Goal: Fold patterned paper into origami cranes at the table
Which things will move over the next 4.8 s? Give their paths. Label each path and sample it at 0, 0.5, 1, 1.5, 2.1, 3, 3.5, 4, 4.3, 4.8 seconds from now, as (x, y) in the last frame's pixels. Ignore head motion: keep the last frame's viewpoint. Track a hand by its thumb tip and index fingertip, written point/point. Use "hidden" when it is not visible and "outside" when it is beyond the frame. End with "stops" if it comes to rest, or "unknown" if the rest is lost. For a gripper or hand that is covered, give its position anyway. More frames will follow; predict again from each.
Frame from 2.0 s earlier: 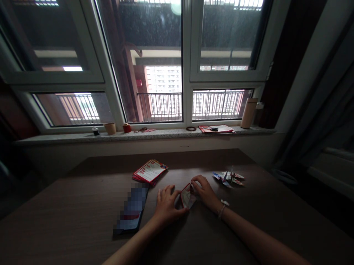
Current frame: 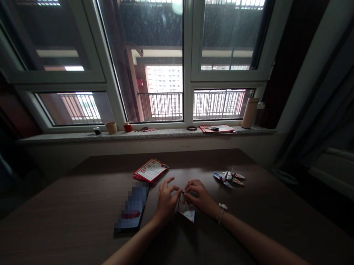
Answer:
folded red and white patterned paper: (187, 208) (188, 208) (187, 208) (181, 200) (180, 205) (181, 204) (187, 190) (187, 193) (186, 195) (186, 198)
left hand: (179, 190)/(181, 192) (181, 191)/(182, 191) (180, 191)/(182, 191) (172, 183)/(176, 184) (179, 190)/(179, 192) (178, 187)/(177, 188) (177, 188)/(178, 187) (180, 194)/(181, 190) (180, 195)/(180, 188) (182, 197)/(180, 188)
right hand: (184, 194)/(184, 196) (184, 194)/(185, 196) (185, 194)/(185, 195) (187, 194)/(188, 195) (184, 197)/(185, 198) (187, 198)/(187, 200) (195, 186)/(193, 187) (193, 189)/(192, 190) (191, 192)/(190, 192) (190, 194)/(189, 194)

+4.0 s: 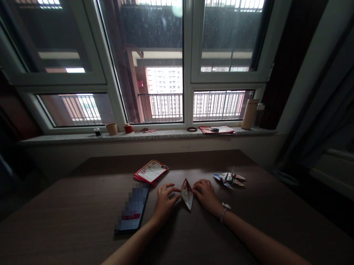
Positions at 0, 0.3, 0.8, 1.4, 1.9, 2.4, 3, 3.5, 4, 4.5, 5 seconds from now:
left hand: (180, 195)/(181, 192) (180, 196)/(180, 189) (182, 198)/(180, 189) (182, 199)/(180, 191) (181, 198)/(178, 186) (182, 199)/(176, 188) (181, 199)/(177, 188) (184, 206)/(178, 188) (184, 204)/(178, 189) (179, 199)/(177, 187) (178, 199)/(176, 186)
right hand: (193, 190)/(192, 191) (191, 193)/(190, 194) (190, 195)/(189, 196) (190, 195)/(189, 195) (186, 199)/(189, 195) (183, 206)/(189, 195) (188, 217)/(189, 194) stops

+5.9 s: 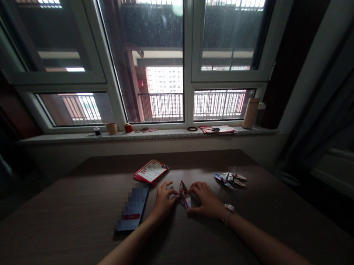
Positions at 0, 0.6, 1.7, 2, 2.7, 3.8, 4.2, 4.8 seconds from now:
folded red and white patterned paper: (185, 197) (186, 198) (188, 203) (187, 204) (187, 208) (187, 207) (185, 207) (186, 211)
right hand: (188, 214)/(188, 195) (188, 214)/(188, 194) (187, 191)/(187, 192) (188, 193)/(189, 194) (188, 192)/(188, 193) (187, 193)/(187, 195) (187, 195)/(187, 196) (186, 199)/(186, 199)

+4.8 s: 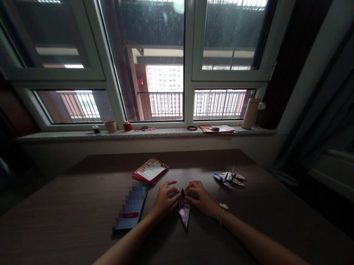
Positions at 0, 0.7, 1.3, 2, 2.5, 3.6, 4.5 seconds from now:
folded red and white patterned paper: (184, 210) (184, 211) (184, 211) (185, 211) (185, 212) (186, 202) (186, 205)

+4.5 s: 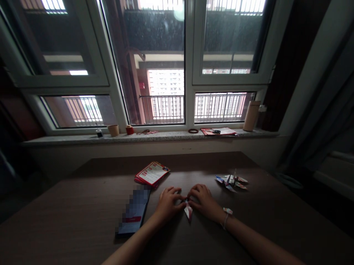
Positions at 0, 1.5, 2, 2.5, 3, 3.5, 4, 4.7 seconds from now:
folded red and white patterned paper: (188, 209) (188, 209) (188, 209) (187, 204) (187, 203) (186, 201) stops
left hand: (185, 205)/(186, 199) (186, 202)/(186, 198) (182, 202)/(184, 197) (182, 200)/(184, 196) (182, 201)/(183, 195) (182, 199)/(183, 198) (185, 203)/(182, 198) (188, 212)/(183, 198)

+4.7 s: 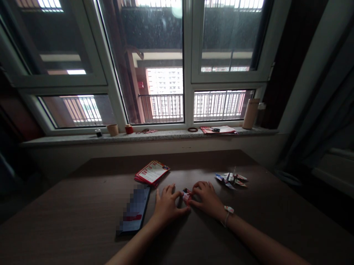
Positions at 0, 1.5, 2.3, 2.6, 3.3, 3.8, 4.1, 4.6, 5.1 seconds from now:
folded red and white patterned paper: (186, 197) (188, 203) (188, 202) (187, 201) (188, 204) (188, 204) (188, 202) (186, 199) (186, 198)
left hand: (188, 210)/(183, 196) (183, 199)/(184, 197) (188, 204)/(185, 196) (190, 210)/(184, 196) (181, 198)/(184, 196) (183, 201)/(184, 196) (188, 212)/(184, 197) (186, 207)/(185, 193) (188, 209)/(184, 194)

